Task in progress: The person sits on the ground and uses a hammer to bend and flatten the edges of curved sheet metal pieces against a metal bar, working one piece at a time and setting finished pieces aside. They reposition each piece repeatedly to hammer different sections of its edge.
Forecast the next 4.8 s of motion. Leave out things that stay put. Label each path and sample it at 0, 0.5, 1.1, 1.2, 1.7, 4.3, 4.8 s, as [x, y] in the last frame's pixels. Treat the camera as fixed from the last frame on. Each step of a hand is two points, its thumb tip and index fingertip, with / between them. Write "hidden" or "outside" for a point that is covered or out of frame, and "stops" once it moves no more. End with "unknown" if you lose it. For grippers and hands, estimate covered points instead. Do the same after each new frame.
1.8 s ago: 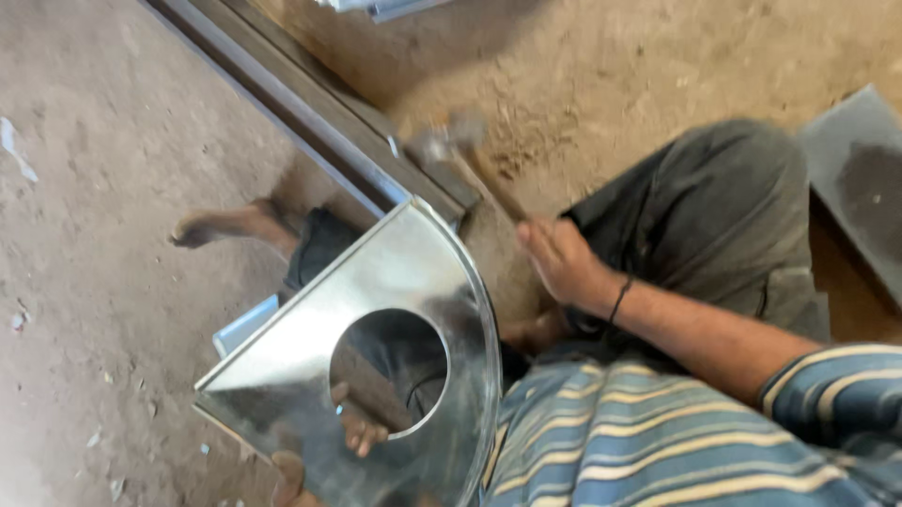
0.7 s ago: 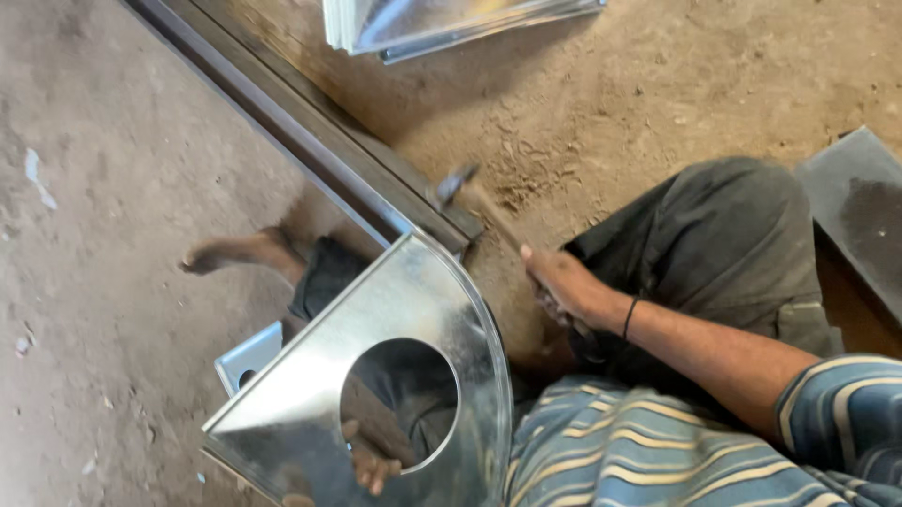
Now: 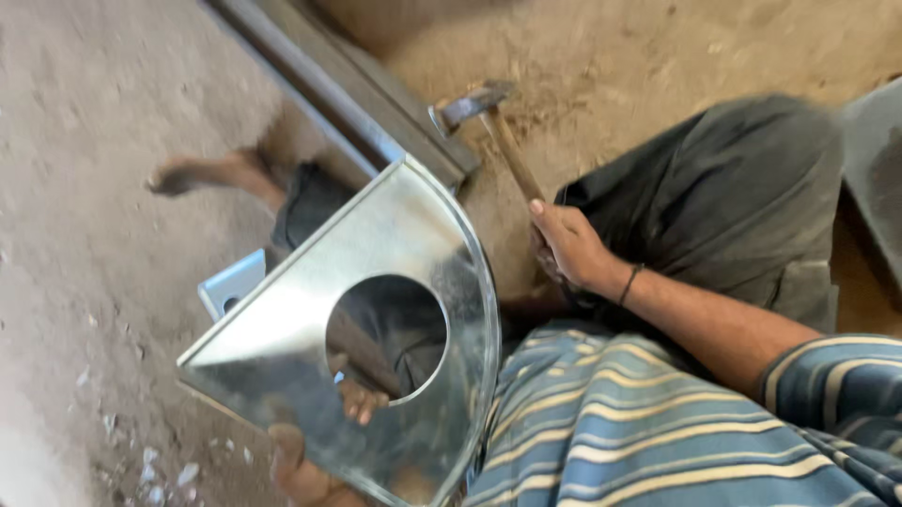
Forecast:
quarter-circle metal sheet with round hole: [369, 338] [366, 340] [397, 322] [390, 336] [323, 441] hidden hidden
left hand: [268, 426]/[340, 365] [261, 406]/[339, 371] [310, 397]/[328, 374] [311, 408]/[324, 392] [334, 466]/[355, 451] unknown
right hand: [537, 201]/[549, 245] [528, 192]/[543, 235] [519, 177]/[545, 209] [525, 181]/[545, 206] [528, 186]/[547, 204] unknown

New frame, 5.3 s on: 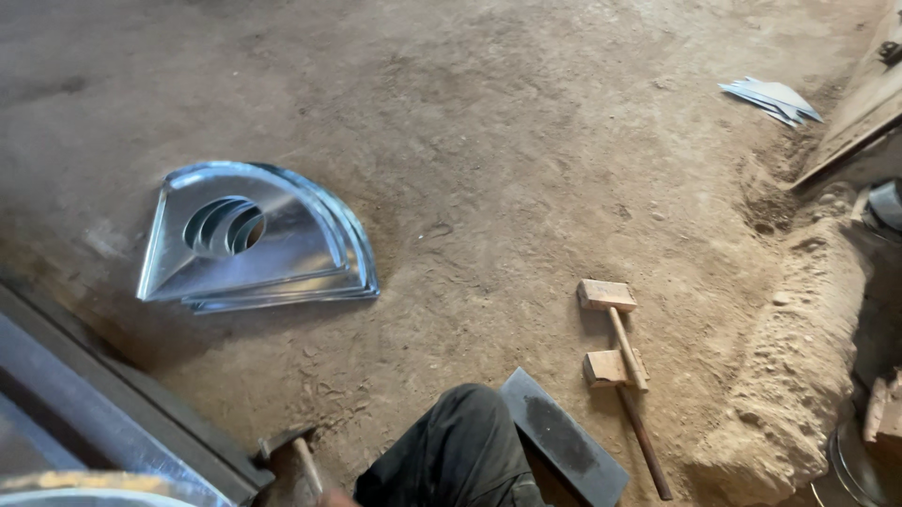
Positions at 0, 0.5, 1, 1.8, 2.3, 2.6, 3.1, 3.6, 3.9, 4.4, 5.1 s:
wooden-handled metal hammer: [313, 476] [321, 503] [321, 503] [321, 503] [321, 503] [301, 486] [323, 384] [293, 484] [298, 484] [326, 489] [292, 459]
quarter-circle metal sheet with round hole: [85, 494] outside outside outside outside outside outside outside outside outside outside
left hand: [179, 465]/[135, 456] outside outside outside outside outside outside outside outside outside outside
right hand: [287, 499]/[279, 494] [241, 489]/[245, 489] [259, 461]/[260, 467] [233, 473]/[237, 474] [311, 460]/[326, 434] outside/[327, 506] [361, 376]/[316, 391] [286, 460]/[295, 499] outside/[299, 483] outside [326, 489]/[338, 505]

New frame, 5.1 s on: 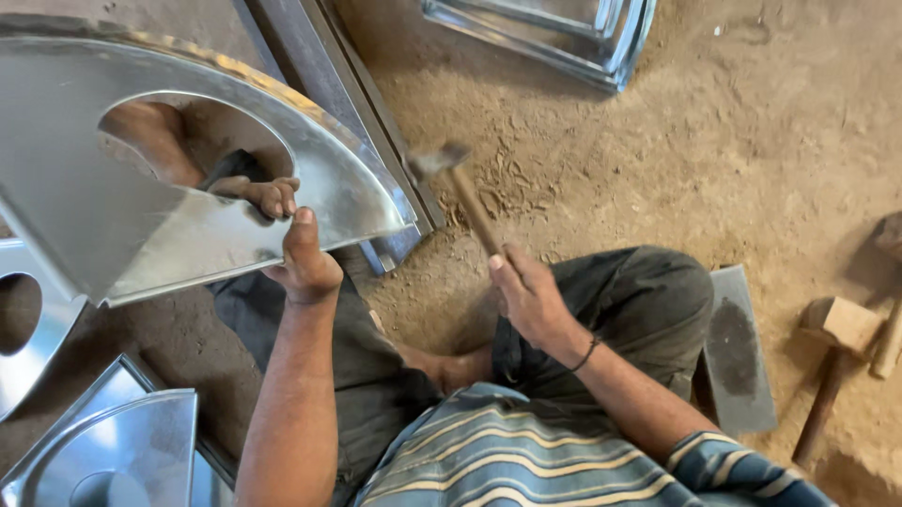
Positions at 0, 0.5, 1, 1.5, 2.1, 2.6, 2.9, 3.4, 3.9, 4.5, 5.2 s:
wooden-handled metal hammer: [481, 225] [537, 210] [482, 250] [481, 262] [538, 217] [475, 243] [476, 246] [474, 268] [504, 239] [488, 258] [493, 239]
quarter-circle metal sheet with round hole: [183, 172] [188, 183] [178, 185] [169, 187] [189, 187] [160, 183] [157, 184] [149, 196] [190, 202] [206, 204] [204, 201]
left hand: [308, 217]/[268, 186] [293, 222]/[238, 185] [259, 224]/[215, 183] [283, 220]/[277, 196] [287, 223]/[231, 173] [278, 221]/[261, 189] [269, 229]/[261, 208] [275, 237]/[267, 210] [285, 246]/[247, 211] [285, 256]/[226, 197] [269, 284]/[245, 246]
right hand: [493, 264]/[495, 281] [527, 250]/[513, 274] [480, 274]/[482, 301] [482, 275]/[488, 304] [519, 249]/[503, 273] [475, 267]/[479, 299] [472, 272]/[476, 306] [478, 278]/[479, 313] [500, 284]/[491, 305] [480, 275]/[479, 308] [492, 279]/[485, 311]

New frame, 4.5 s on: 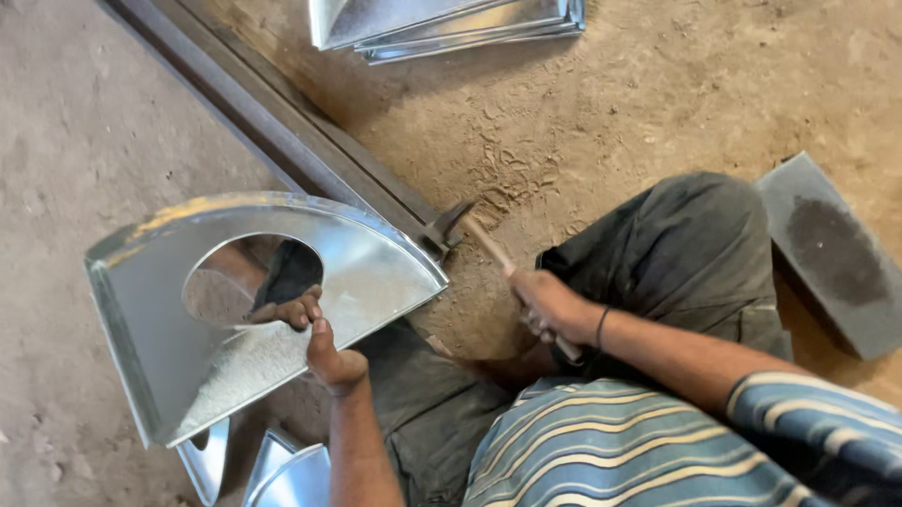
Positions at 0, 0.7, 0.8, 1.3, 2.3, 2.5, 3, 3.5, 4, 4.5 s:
wooden-handled metal hammer: [498, 256] [483, 241] [508, 244] [495, 255] [467, 245] [491, 255] [492, 229] [471, 268] [490, 234] [472, 251]
quarter-circle metal sheet with round hole: [247, 307] [256, 301] [261, 308] [267, 308] [272, 304] [275, 302] [263, 303] [256, 308] [237, 316] [220, 328]
left hand: [321, 324]/[261, 295] [330, 346]/[299, 324] [330, 338]/[296, 313] [325, 338]/[285, 307] [324, 347]/[285, 312] [326, 347]/[284, 310] [320, 340]/[284, 311] [318, 342]/[291, 322] [310, 336]/[300, 314] [304, 335]/[298, 310]
right hand: [511, 271]/[522, 302] [516, 273]/[525, 304] [514, 268]/[524, 300] [507, 272]/[521, 305] [489, 281]/[505, 293] [497, 268]/[503, 289] [508, 250]/[516, 289] [496, 265]/[511, 297] [506, 258]/[514, 297] [494, 272]/[510, 306]

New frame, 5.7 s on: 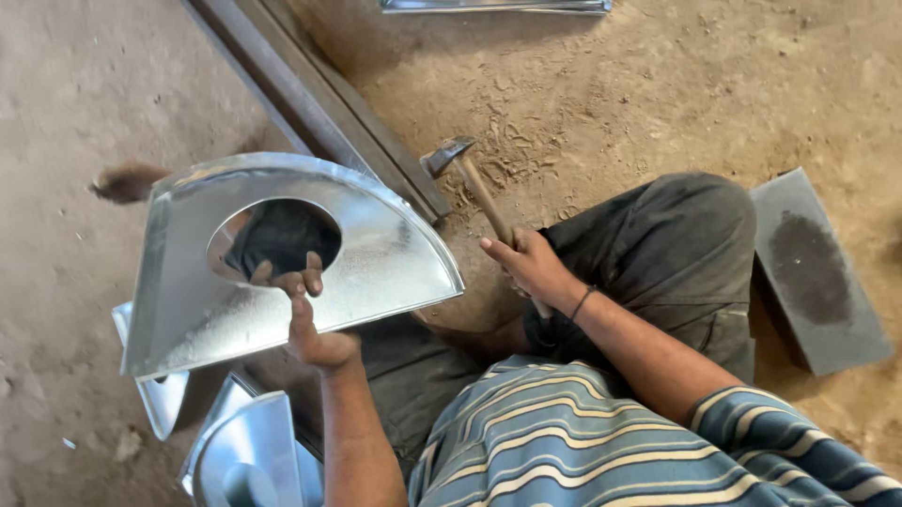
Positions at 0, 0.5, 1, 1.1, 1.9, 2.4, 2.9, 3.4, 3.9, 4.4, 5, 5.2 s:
wooden-handled metal hammer: [489, 208] [496, 227] [476, 187] [511, 172] [495, 217] [499, 201] [480, 242] [518, 204] [488, 222] [524, 176] [493, 216] [475, 237]
quarter-circle metal sheet with round hole: [271, 265] [254, 246] [253, 244] [254, 239] [248, 237] [244, 230] [250, 235] [259, 240] [266, 244] [269, 250] stops
left hand: [301, 302]/[266, 265] [315, 299]/[272, 254] [316, 302]/[273, 252] [314, 302]/[273, 252] [313, 287]/[271, 245] [317, 281]/[270, 238] [319, 284]/[272, 243] [325, 291]/[283, 248] [327, 307]/[285, 261] [319, 314]/[284, 261] stops
right hand: [488, 244]/[504, 258] [520, 268]/[526, 272] [494, 232]/[503, 252] [515, 219]/[513, 240] [503, 243]/[501, 263] [514, 235]/[518, 266] [507, 252]/[512, 280] [522, 235]/[518, 269] [504, 251]/[515, 285] [525, 224]/[520, 251] [506, 249]/[509, 285] [492, 253]/[503, 286]

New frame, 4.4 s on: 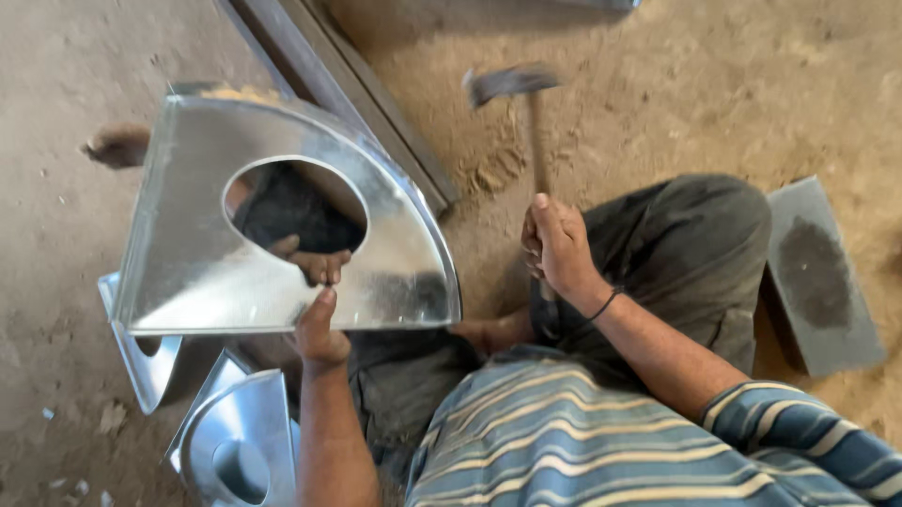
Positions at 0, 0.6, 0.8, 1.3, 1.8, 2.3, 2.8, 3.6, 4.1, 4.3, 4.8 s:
wooden-handled metal hammer: [538, 166] [504, 205] [484, 225] [498, 179] [478, 233] [488, 179] [473, 230] [490, 209] [474, 237] [477, 182] [497, 207]
quarter-circle metal sheet with round hole: [279, 225] [280, 222] [284, 227] [289, 233] [291, 240] [292, 238] [293, 242] [298, 247] [301, 256] [301, 249] [306, 255]
left hand: [329, 294]/[294, 238] [324, 291]/[288, 233] [323, 298]/[289, 238] [320, 305]/[291, 245] [320, 314]/[291, 250] [313, 318]/[292, 256] [314, 320]/[291, 257] [314, 325]/[293, 259] [308, 330]/[304, 287] [308, 336]/[300, 283] [308, 334]/[294, 266]
right hand: [537, 215]/[528, 242] [514, 239]/[515, 275] [500, 242]/[509, 276] [512, 221]/[512, 258] [499, 242]/[508, 276] [505, 220]/[510, 258] [494, 239]/[502, 274] [497, 235]/[502, 272] [492, 244]/[499, 282] [501, 234]/[498, 260] [502, 221]/[497, 245]

